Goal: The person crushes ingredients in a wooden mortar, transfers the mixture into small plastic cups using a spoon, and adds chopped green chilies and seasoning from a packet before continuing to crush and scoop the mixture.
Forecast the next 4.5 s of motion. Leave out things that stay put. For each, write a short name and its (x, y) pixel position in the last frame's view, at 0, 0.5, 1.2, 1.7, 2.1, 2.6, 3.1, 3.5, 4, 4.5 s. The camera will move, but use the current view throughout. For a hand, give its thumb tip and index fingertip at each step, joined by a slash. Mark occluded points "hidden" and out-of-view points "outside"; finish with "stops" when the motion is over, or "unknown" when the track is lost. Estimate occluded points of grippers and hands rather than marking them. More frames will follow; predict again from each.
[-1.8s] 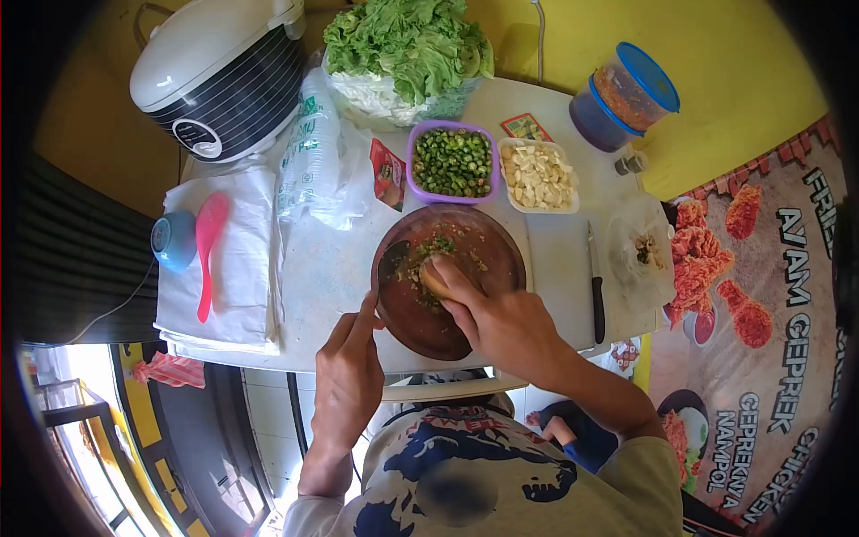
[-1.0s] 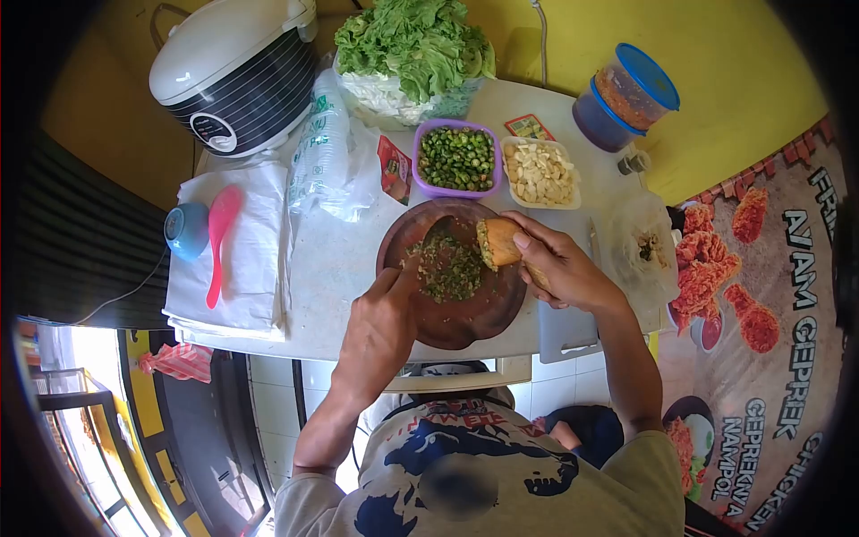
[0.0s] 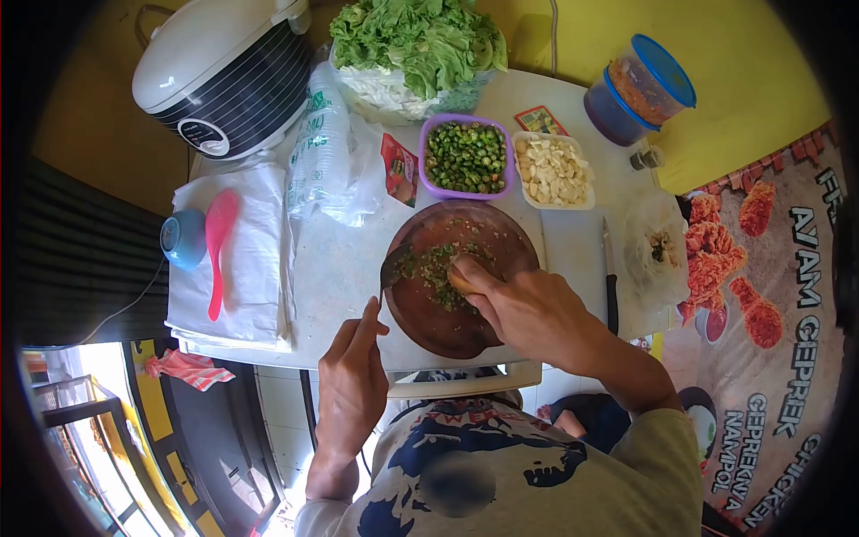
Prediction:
wooden pestle: (466, 279) (477, 260) (524, 284) (458, 273) (467, 272) (483, 308) (456, 275) (453, 275) (522, 266) (447, 264)
metal spoon: (383, 285) (416, 285) (423, 276) (398, 283) (395, 282) stops
left hand: (367, 343)/(375, 297) (396, 346)/(410, 302) (403, 335)/(417, 293) (379, 343)/(392, 298) (376, 337)/(389, 291) (373, 342)/(386, 297) (373, 337)/(384, 289) (376, 338)/(386, 292) (373, 336)/(387, 290) (370, 334)/(387, 290)
right hand: (477, 296)/(467, 258) (488, 258)/(473, 228) (543, 280)/(529, 258) (472, 295)/(462, 254) (479, 289)/(465, 252) (497, 336)/(493, 285) (465, 292)/(451, 248) (471, 298)/(459, 255) (529, 270)/(520, 242) (460, 286)/(448, 247)

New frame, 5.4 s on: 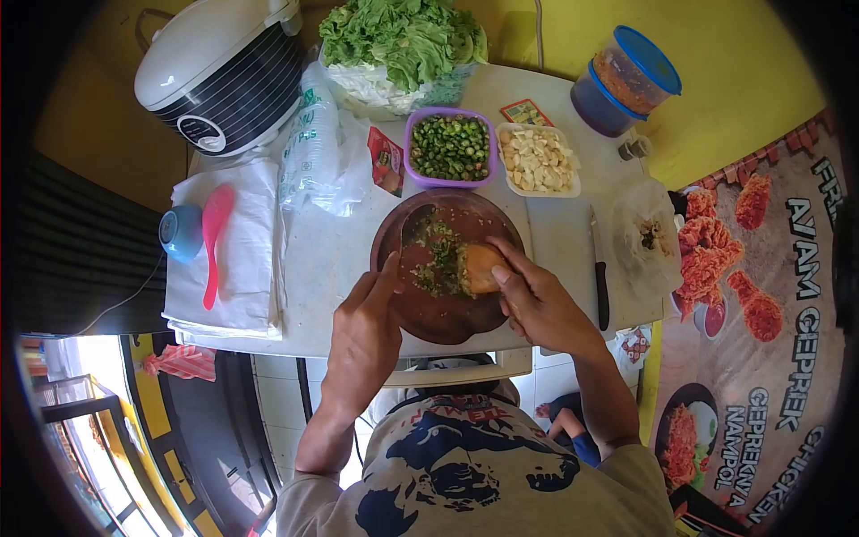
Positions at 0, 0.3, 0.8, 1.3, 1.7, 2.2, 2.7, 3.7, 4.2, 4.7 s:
wooden pestle: (487, 271) (506, 262) (444, 271) (438, 259) (497, 266) (465, 292) (476, 286) (463, 300) (422, 289) (438, 274)
metal spoon: (403, 239) (439, 276) (386, 266) (376, 267) (370, 268) (375, 279) (446, 274) (520, 264) (477, 285) (490, 274)
left hand: (384, 300)/(400, 255) (402, 326)/(426, 283) (358, 319)/(377, 281) (359, 317)/(370, 277) (354, 305)/(363, 293) (375, 316)/(377, 304) (442, 313)/(445, 305) (473, 357)/(502, 334) (419, 304)/(405, 253) (428, 289)/(429, 246)
right hand: (499, 273)/(490, 249) (521, 257)/(508, 239) (455, 296)/(453, 252) (455, 273)/(444, 237) (502, 298)/(508, 241) (480, 340)/(471, 319) (459, 328)/(454, 309) (533, 307)/(538, 300) (495, 344)/(496, 316) (507, 330)/(507, 306)

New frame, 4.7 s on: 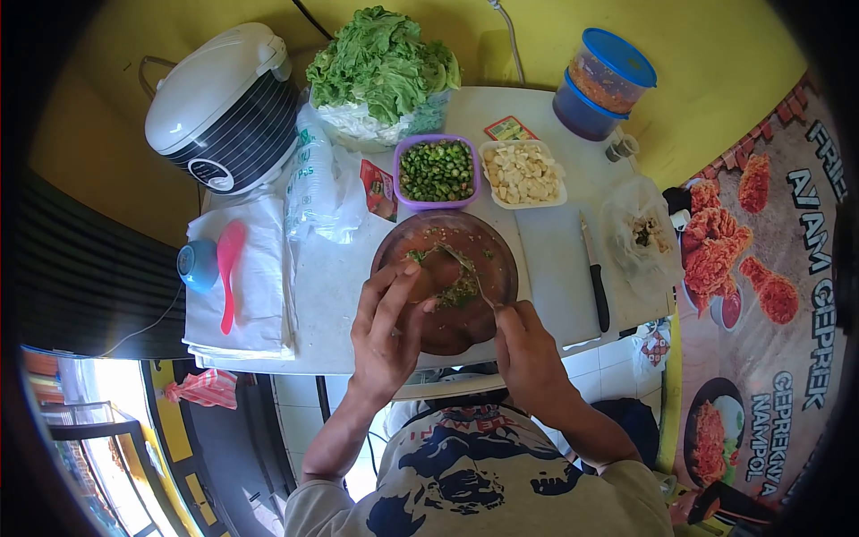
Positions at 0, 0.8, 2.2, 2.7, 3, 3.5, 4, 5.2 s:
wooden pestle: (420, 286) (428, 287) (409, 299) (407, 283) (409, 283) (412, 283) (405, 302) (408, 292)
metal spoon: (478, 285) (484, 290) (480, 284) (463, 291) (460, 293) (466, 287) (464, 300) (487, 288)
left hand: (417, 301)/(410, 261) (432, 310)/(425, 265) (436, 311)/(401, 286) (403, 284)/(373, 283) (392, 278)/(366, 287) (386, 283)/(364, 294) (343, 305)/(351, 318) (346, 320)/(364, 319)
right hand: (499, 337)/(496, 313) (511, 349)/(507, 317) (497, 341)/(495, 311) (478, 347)/(480, 317) (480, 351)/(481, 321) (484, 341)/(479, 306) (485, 359)/(483, 323) (491, 344)/(490, 322)

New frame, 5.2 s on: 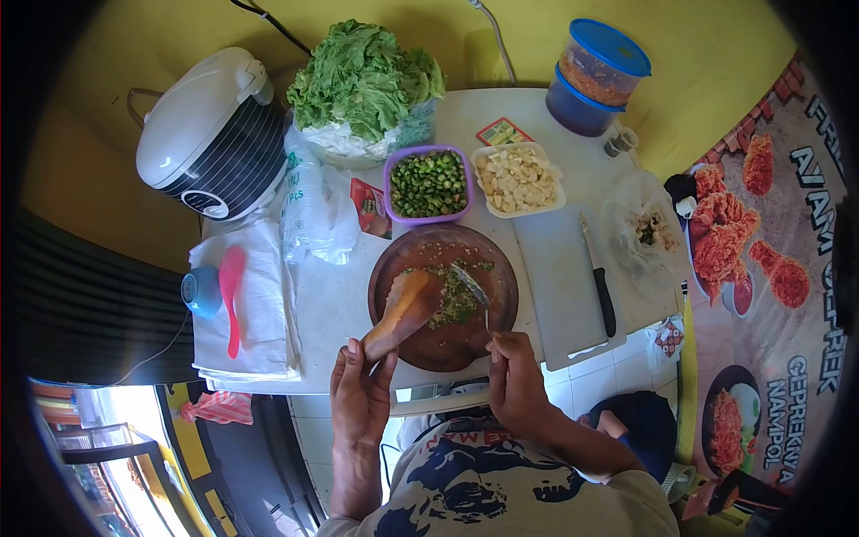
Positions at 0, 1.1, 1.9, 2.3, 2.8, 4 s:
wooden pestle: (404, 313) (394, 330) (400, 328) (402, 337) (385, 328) (349, 308)
metal spoon: (485, 303) (474, 324) (468, 317) (484, 308) (498, 278) (461, 277)
left hand: (345, 343)/(363, 341) (377, 363)/(346, 359) (389, 367)/(359, 372) (389, 377)/(367, 384) (377, 376)/(353, 383) (336, 344)/(308, 347)
right hand: (491, 360)/(488, 338) (509, 376)/(500, 339) (491, 374)/(485, 344) (509, 365)/(502, 333) (533, 318)/(523, 296) (502, 291)/(481, 273)

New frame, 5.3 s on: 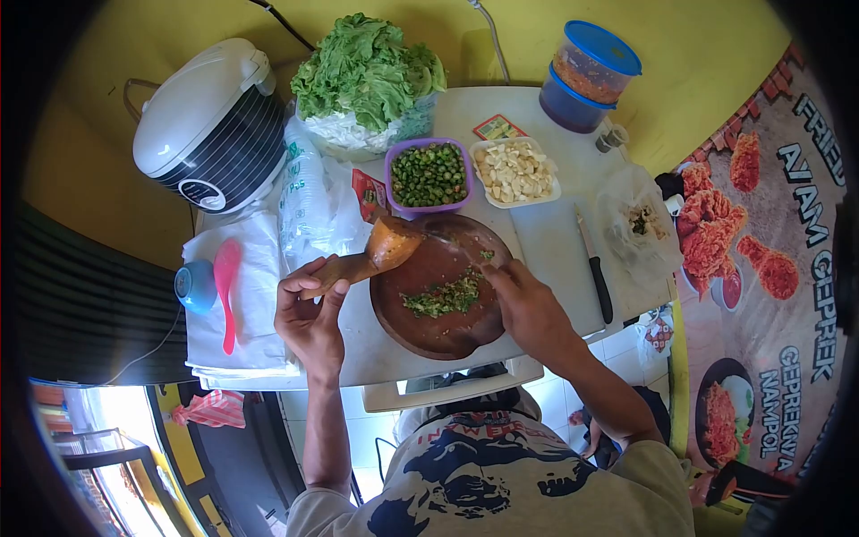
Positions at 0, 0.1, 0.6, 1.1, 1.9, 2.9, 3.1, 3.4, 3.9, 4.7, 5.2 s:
wooden pestle: (369, 260) (371, 259) (388, 261) (390, 257) (388, 267) (393, 265) (394, 267) (394, 268) (394, 268) (398, 256) (398, 257)
metal spoon: (468, 255) (454, 293) (504, 279) (485, 315) (468, 323) (470, 312) (513, 309) (474, 316) (459, 324) (465, 304) (488, 289)
left hand: (344, 284)/(318, 280) (346, 284)/(321, 278) (368, 285)/(350, 275) (365, 273)/(355, 257) (368, 286)/(357, 274) (363, 278)/(356, 268) (367, 281)/(358, 269) (365, 281)/(356, 269) (368, 286)/(357, 270) (369, 279)/(362, 255) (368, 289)/(350, 255)
right hand: (504, 306)/(486, 273) (503, 325)/(480, 294) (528, 333)/(520, 298) (515, 371)/(504, 330) (507, 387)/(487, 340) (509, 374)/(488, 324) (529, 386)/(522, 332) (511, 383)/(496, 337) (514, 369)/(487, 333) (522, 347)/(489, 316) (529, 339)/(501, 311)

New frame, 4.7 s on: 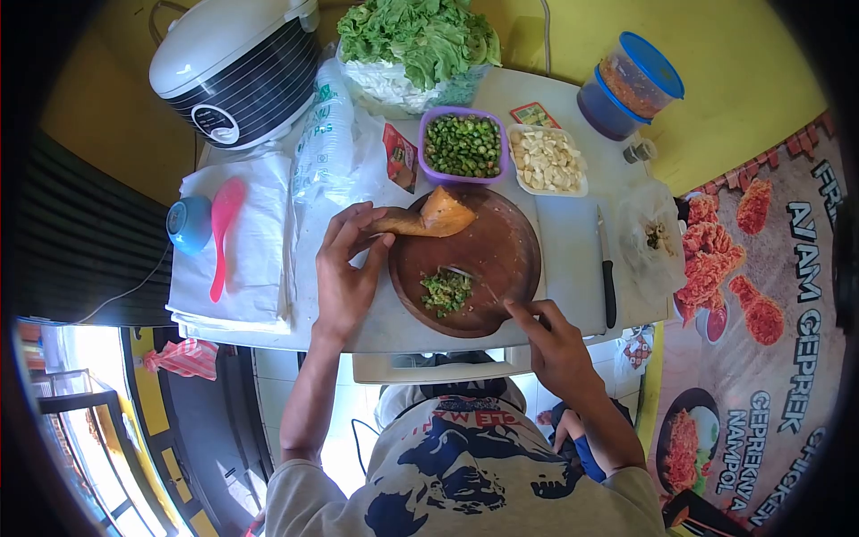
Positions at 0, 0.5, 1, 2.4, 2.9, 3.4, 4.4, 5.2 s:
metal spoon: (482, 283) (508, 272) (482, 283) (513, 272) (511, 271) (516, 274) stops
plastic sleeve of small clear cups: (325, 138) (325, 138) (325, 138) (302, 148) (284, 137) (395, 327) (419, 404) (449, 399)
left hand: (388, 240)/(385, 213) (385, 250)/(372, 211) (379, 259)/(356, 215) (314, 160)/(262, 132) (287, 180)/(247, 145) (348, 388)/(326, 323) (423, 418)/(442, 325) (450, 442)/(467, 349)
right hand: (532, 337)/(508, 299) (539, 330)/(521, 296) (531, 326)/(506, 298) (545, 285)/(545, 263) (548, 285)/(548, 265) (542, 322)/(548, 279) (497, 427)/(496, 419) (483, 423)/(487, 380)

